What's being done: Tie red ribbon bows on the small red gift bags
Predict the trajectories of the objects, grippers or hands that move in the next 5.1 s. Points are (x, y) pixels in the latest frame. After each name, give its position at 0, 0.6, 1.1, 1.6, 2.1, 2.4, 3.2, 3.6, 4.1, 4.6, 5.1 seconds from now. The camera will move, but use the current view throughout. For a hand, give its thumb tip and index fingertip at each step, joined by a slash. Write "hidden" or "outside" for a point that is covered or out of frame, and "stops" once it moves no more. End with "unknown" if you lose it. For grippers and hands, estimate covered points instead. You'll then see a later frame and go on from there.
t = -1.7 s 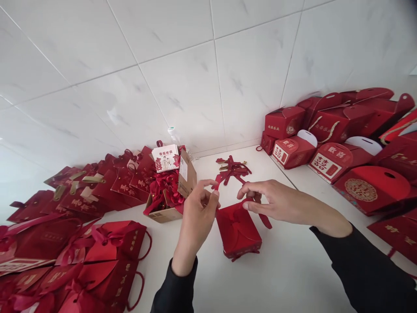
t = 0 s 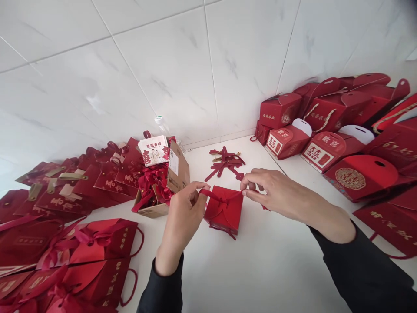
small red gift bag: (223, 210) (242, 224) (239, 222) (228, 211) (225, 205) (228, 210) (235, 222) stops
red satin ribbon: (224, 201) (236, 212) (234, 210) (227, 202) (224, 196) (227, 202) (224, 197) (226, 194) (228, 195) stops
left hand: (204, 192)/(209, 191) (221, 215)/(220, 216) (210, 202)/(213, 205) (203, 197)/(200, 200) (206, 190)/(209, 192) (205, 193)/(209, 203) (221, 194)/(222, 194) (227, 198)/(230, 203) (224, 190)/(229, 190) (226, 190)/(232, 198) (232, 194)/(234, 209)
right hand: (246, 189)/(245, 195) (248, 198)/(252, 205) (247, 197)/(251, 203) (242, 193)/(247, 201) (242, 197)/(244, 203) (243, 196)/(243, 202) (229, 196)/(219, 191) (230, 191)/(227, 194) (242, 188)/(231, 194) stops

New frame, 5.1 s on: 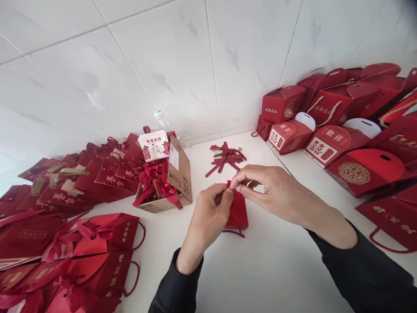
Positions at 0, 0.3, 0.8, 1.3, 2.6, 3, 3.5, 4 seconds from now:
red satin ribbon: (231, 187) (233, 193) (233, 192) (229, 193) (227, 193) (229, 198) (227, 202) (227, 201)
left hand: (233, 189)/(235, 204) (244, 195)/(242, 201) (235, 186)/(232, 207) (234, 187)/(232, 190) (218, 195)/(225, 192) (217, 198)/(225, 200) (210, 212)/(216, 217) (213, 205)/(209, 218)
right hand: (241, 184)/(232, 191) (241, 186)/(231, 191) (237, 184)/(226, 186) (235, 193)/(232, 192) (232, 190)/(229, 195) (236, 190)/(238, 197) (244, 183)/(245, 191) (240, 187)/(239, 194)

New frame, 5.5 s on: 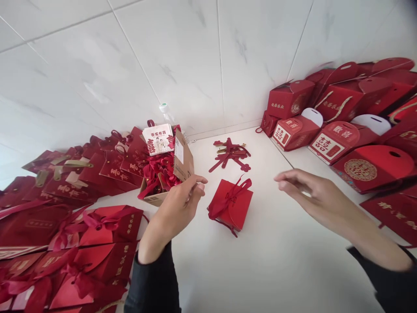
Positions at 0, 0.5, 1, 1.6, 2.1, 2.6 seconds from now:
small red gift bag: (231, 205) (232, 215) (253, 252) (260, 268) (263, 269) (265, 270)
red satin ribbon: (229, 199) (230, 207) (251, 247) (257, 262) (261, 267) (263, 269)
left hand: (202, 184)/(208, 186) (222, 195)/(227, 190) (227, 233)/(231, 227) (228, 254)/(229, 255) (197, 271)/(208, 276) (240, 264)/(241, 275)

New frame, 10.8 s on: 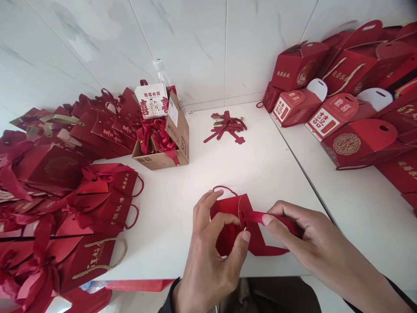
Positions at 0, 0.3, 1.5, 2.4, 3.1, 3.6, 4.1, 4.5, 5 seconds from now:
small red gift bag: (237, 225) (238, 225) (236, 225) (234, 225) (230, 230) (228, 229) (226, 232) (220, 233) (220, 233)
red satin ribbon: (261, 218) (262, 215) (248, 218) (246, 219) (245, 224) (242, 224) (258, 222) (248, 229) (287, 218)
left hand: (239, 229)/(241, 225) (239, 230)/(243, 230) (228, 224)/(235, 213) (219, 230)/(219, 221) (216, 231)/(228, 221) (218, 234)/(229, 224) (211, 228)/(221, 228) (202, 231)/(203, 213) (199, 236)/(198, 214)
right hand: (260, 214)/(272, 239) (263, 212)/(274, 238) (246, 213)/(253, 232) (243, 215)/(249, 234) (244, 213)/(250, 229) (242, 214)/(249, 232) (240, 215)/(231, 206) (222, 217)/(220, 228) (221, 220)/(220, 232)

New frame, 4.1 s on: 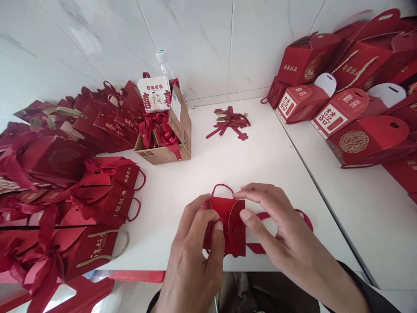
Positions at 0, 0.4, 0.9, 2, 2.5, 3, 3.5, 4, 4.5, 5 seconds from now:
small red gift bag: (227, 226) (221, 227) (221, 227) (222, 227) (224, 227) (228, 224) (228, 224) (228, 224) (232, 227) (237, 243)
red satin ribbon: (261, 217) (249, 223) (290, 213) (290, 214) (289, 214) (201, 215) (204, 217) (212, 216) (250, 210) (239, 213)
left hand: (213, 222)/(223, 222) (204, 224)/(205, 206) (200, 229)/(200, 207) (203, 229)/(203, 210) (205, 225)/(208, 218) (166, 206)/(170, 215) (147, 206)/(143, 210) (200, 217)/(204, 205) (208, 205)/(214, 206) (214, 205)/(219, 212)
right hand: (242, 209)/(233, 201) (224, 211)/(222, 221) (223, 214)/(221, 226) (224, 210)/(222, 221) (217, 212)/(213, 221) (264, 213)/(258, 196) (267, 228)/(267, 234) (261, 224)/(260, 234) (260, 199)/(254, 195) (243, 199)/(239, 203)

